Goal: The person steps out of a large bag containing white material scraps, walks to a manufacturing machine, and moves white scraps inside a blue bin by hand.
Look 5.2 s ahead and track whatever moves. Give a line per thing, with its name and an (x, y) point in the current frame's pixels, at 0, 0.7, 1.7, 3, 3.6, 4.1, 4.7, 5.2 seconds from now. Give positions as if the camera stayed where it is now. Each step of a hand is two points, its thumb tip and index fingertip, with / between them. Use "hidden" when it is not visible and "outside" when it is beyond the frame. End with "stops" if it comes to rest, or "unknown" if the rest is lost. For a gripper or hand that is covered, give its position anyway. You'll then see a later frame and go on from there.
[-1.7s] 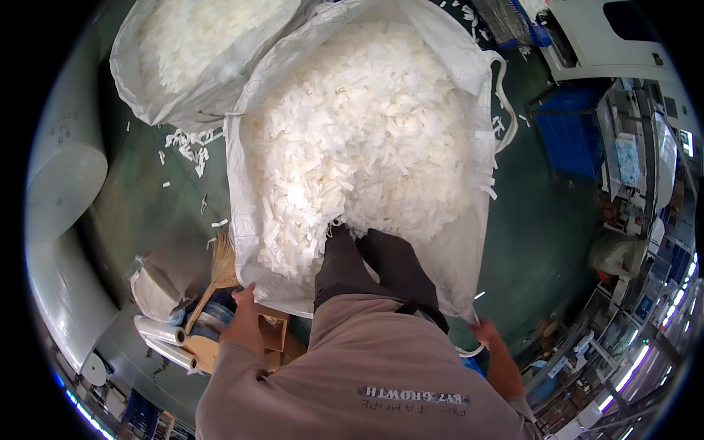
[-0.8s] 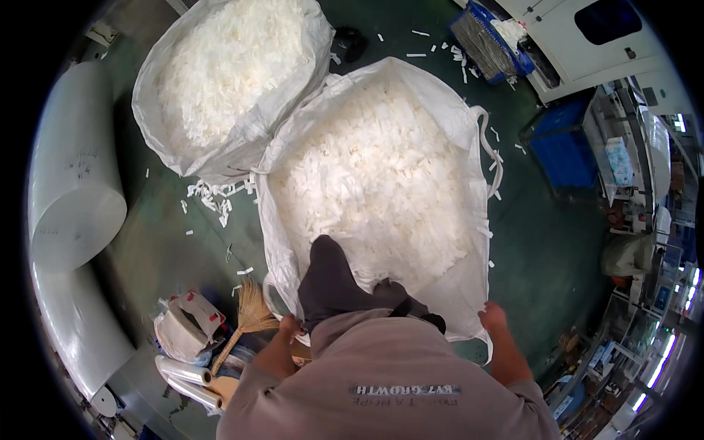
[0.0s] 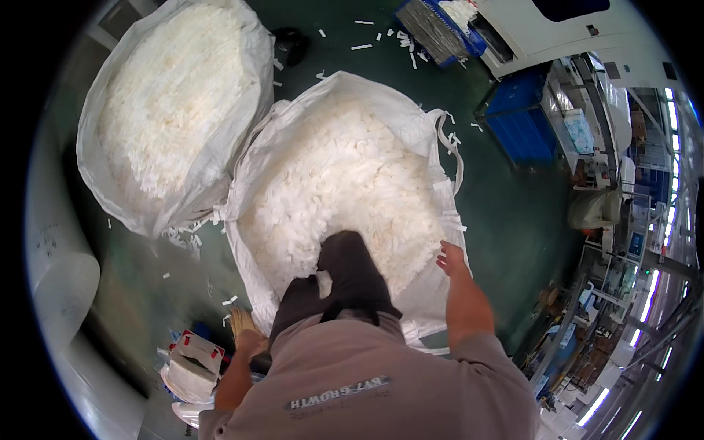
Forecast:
large white bulk bag of scraps: (343, 203) (364, 201) (355, 201) (389, 227) (386, 226) (390, 235) (359, 234) (359, 242)
left hand: (259, 340)/(258, 341) (207, 261)/(203, 262) (246, 148)/(237, 149) (333, 84)/(332, 78) (413, 119)/(414, 112) (420, 105)/(418, 98) (429, 82)/(428, 81) (417, 91)/(422, 91)
right hand: (441, 242)/(443, 244) (370, 256)/(370, 250) (335, 349)/(336, 338) (340, 296)/(336, 294) (305, 253)/(299, 254) (335, 253)/(328, 253) (277, 209)/(270, 209) (243, 210)/(242, 206)

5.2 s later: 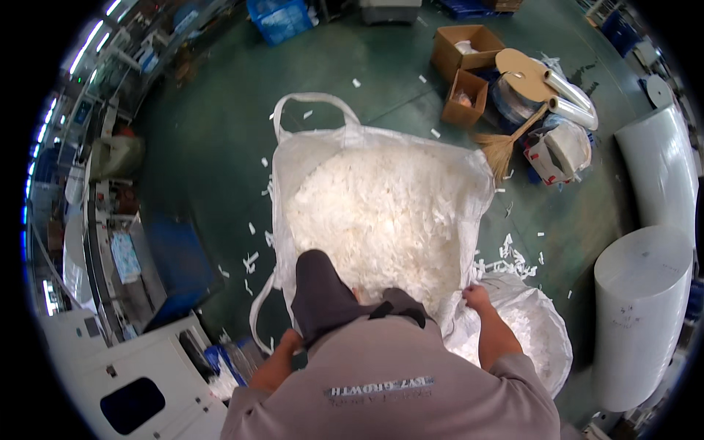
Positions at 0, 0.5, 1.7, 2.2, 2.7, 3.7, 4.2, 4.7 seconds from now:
left hand: (301, 340)/(296, 338) (297, 344)/(290, 338) (281, 336)/(274, 330) (324, 299)/(315, 296) (343, 259)/(338, 258) (362, 268)/(357, 272) (381, 245)/(377, 250) (390, 274)/(387, 279)
right hand: (463, 290)/(463, 291) (438, 297)/(439, 298) (446, 335)/(447, 336) (498, 306)/(497, 306) (488, 298)/(490, 298) (466, 213)/(474, 199) (488, 209)/(490, 212) (490, 163)/(492, 165)

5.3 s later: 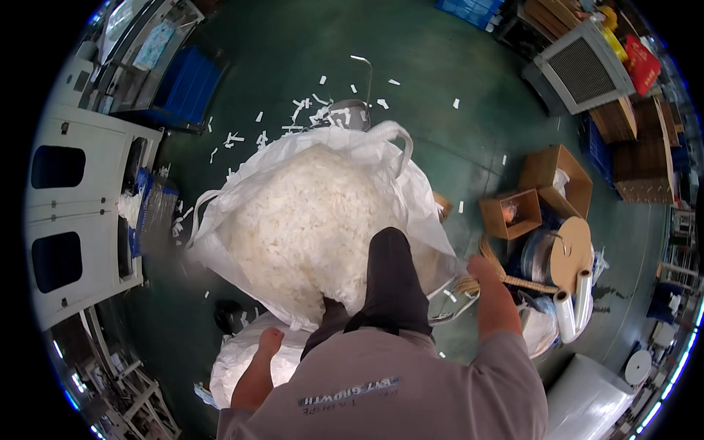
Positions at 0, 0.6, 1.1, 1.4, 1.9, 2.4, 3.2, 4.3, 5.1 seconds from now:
large white bulk bag of scraps: (324, 225) (313, 246) (327, 218) (328, 225) (324, 222) (324, 222) (326, 233) (299, 233) (305, 237)
left hand: (283, 334)/(279, 335) (338, 338)/(333, 340) (332, 299)/(326, 302) (318, 327)/(314, 330) (343, 342)/(344, 346) (320, 337)/(323, 339) (291, 293)/(296, 298) (268, 285)/(274, 288) (300, 277)/(305, 277)
right hand: (472, 268)/(471, 263) (395, 171)/(397, 166) (450, 91)/(453, 95) (446, 93)/(452, 93) (353, 192)/(352, 184) (356, 194)/(359, 188) (233, 192)/(235, 173) (192, 167)/(192, 169) (173, 181)/(178, 176)

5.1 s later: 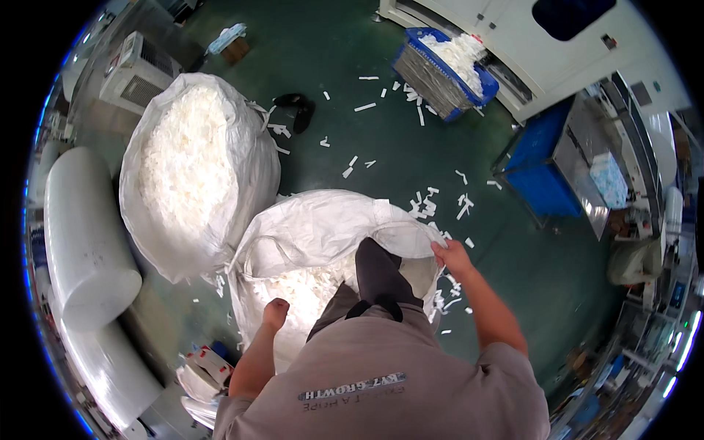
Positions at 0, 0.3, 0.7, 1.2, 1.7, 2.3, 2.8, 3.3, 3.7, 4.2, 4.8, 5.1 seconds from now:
large white bulk bag of scraps: (330, 269) (336, 272) (336, 273) (334, 283) (330, 278) (335, 284) (341, 289) (328, 272) (338, 279) stops
left hand: (287, 305)/(286, 306) (305, 311)/(306, 313) (323, 317)/(323, 319) (371, 350)/(371, 351) (408, 351)/(409, 352) (401, 345)/(401, 346) (443, 341)/(445, 343) (405, 324)/(406, 324) (424, 328)/(425, 329) (400, 330)/(403, 330) (413, 330)/(415, 329) (394, 338)/(396, 338)
right hand: (435, 245)/(436, 252) (461, 245)/(465, 255) (484, 218)/(488, 223) (477, 213)/(479, 213) (484, 210)/(479, 207) (360, 236)/(357, 230) (297, 257)/(296, 254) (243, 148)/(240, 153) (247, 163)/(243, 169) (257, 165)/(252, 171) (250, 177)/(248, 178) (255, 184)/(253, 180)

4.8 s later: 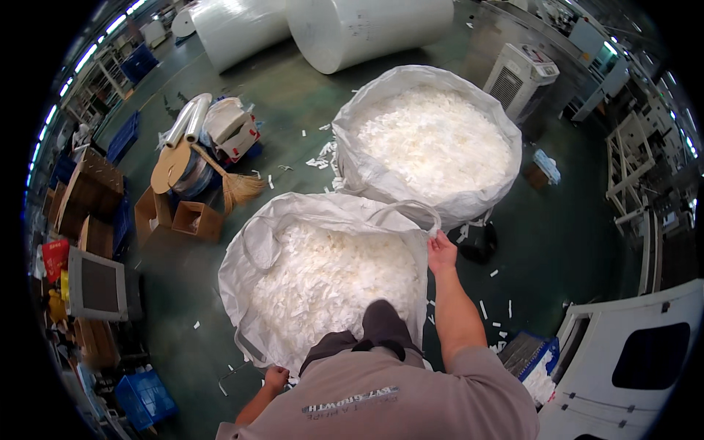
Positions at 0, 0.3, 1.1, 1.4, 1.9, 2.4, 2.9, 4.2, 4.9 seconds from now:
large white bulk bag of scraps: (324, 280) (323, 279) (348, 248) (348, 237) (356, 222) (354, 211) (368, 206) (353, 192) (390, 197)
left hand: (287, 371)/(286, 372) (279, 354)/(278, 355) (309, 292)/(308, 295) (322, 274)/(320, 277) (329, 237)/(327, 240) (334, 199)/(332, 203) (328, 188)/(325, 191) (411, 201)/(409, 200) (500, 186)/(495, 177)
right hand: (440, 233)/(436, 227) (432, 235)/(434, 231) (453, 226)/(454, 225) (456, 224)/(456, 222) (451, 219)/(451, 219) (445, 228)/(446, 229) (448, 228)/(448, 230) (457, 218)/(459, 220) (533, 225)/(531, 226)

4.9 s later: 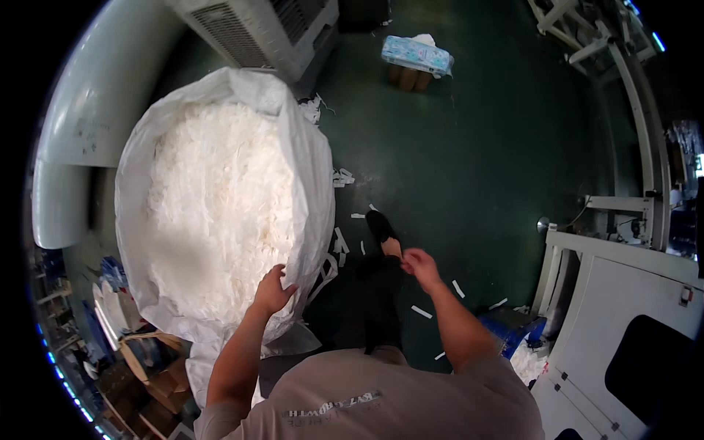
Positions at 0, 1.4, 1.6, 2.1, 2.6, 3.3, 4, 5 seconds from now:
left hand: (298, 283)/(286, 265) (306, 297)/(301, 298) (314, 308)/(309, 310) (376, 378)/(376, 378) (451, 361)/(451, 360) (385, 412)/(387, 409) (437, 352)/(438, 348) (477, 338)/(477, 332)
right hand: (414, 264)/(413, 260) (488, 241)/(489, 243) (498, 224)/(497, 223) (387, 174)/(388, 168) (372, 283)/(372, 277) (333, 302)/(328, 293) (280, 378)/(281, 374) (352, 391)/(351, 389)

